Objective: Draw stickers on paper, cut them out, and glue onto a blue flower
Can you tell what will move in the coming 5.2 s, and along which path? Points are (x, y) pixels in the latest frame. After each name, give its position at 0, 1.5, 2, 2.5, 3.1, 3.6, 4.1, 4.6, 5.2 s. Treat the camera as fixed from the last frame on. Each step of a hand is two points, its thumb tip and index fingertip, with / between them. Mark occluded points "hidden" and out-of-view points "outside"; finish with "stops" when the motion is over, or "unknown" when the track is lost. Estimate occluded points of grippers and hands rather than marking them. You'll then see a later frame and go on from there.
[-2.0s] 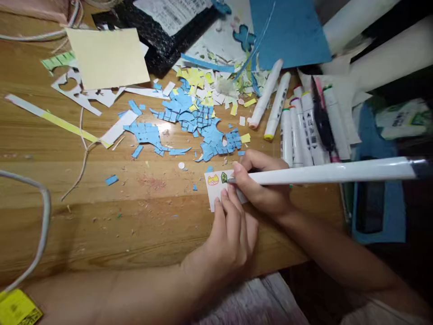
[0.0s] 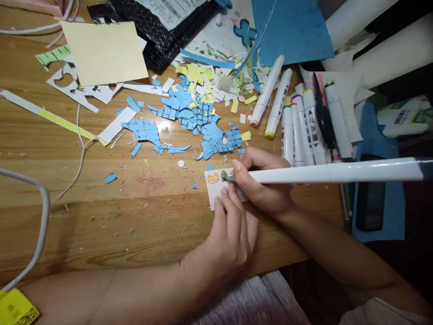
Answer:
white marker with dark gray end: (328, 172) outside outside (388, 80) (307, 125) hidden hidden hidden hidden
black scissors: (323, 116) (323, 116) (323, 116) (323, 116) (323, 116) (368, 83) outside (285, 1) (272, 17)
left hand: (247, 221)/(239, 202) (282, 294)/(273, 264) unknown
right hand: (231, 165)/(245, 182) (255, 312)/(267, 307) (252, 284)/(246, 290) (358, 117)/outside (310, 131)/(306, 117) outside/(411, 74) outside unknown

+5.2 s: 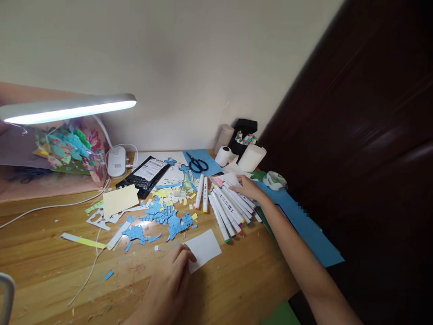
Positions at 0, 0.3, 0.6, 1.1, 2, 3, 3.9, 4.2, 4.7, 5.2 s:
white marker with pink-red end: hidden hidden hidden hidden (226, 191) (296, 221) (218, 229) stops
left hand: (187, 262)/(195, 266) (188, 262)/(196, 265) (188, 265)/(196, 267) (188, 265)/(196, 268) (188, 264)/(196, 266) outside (203, 293)/(199, 285) (202, 289)/(196, 284) stops
right hand: (230, 188)/(235, 178) (229, 189)/(234, 178) (230, 186)/(235, 173) (231, 195)/(228, 188) (229, 201)/(231, 202) (266, 220)/(267, 222) (189, 237)/(198, 236) (191, 233)/(201, 238) stops

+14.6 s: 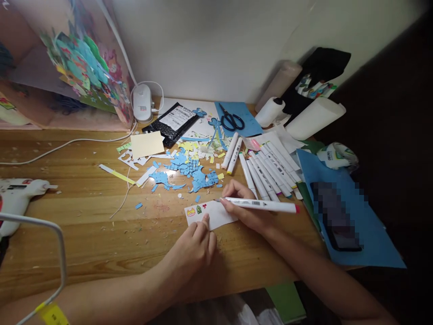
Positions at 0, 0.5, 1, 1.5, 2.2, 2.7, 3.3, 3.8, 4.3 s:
white marker with pink-red end: (259, 205) (246, 198) (248, 197) (248, 194) (249, 194) stops

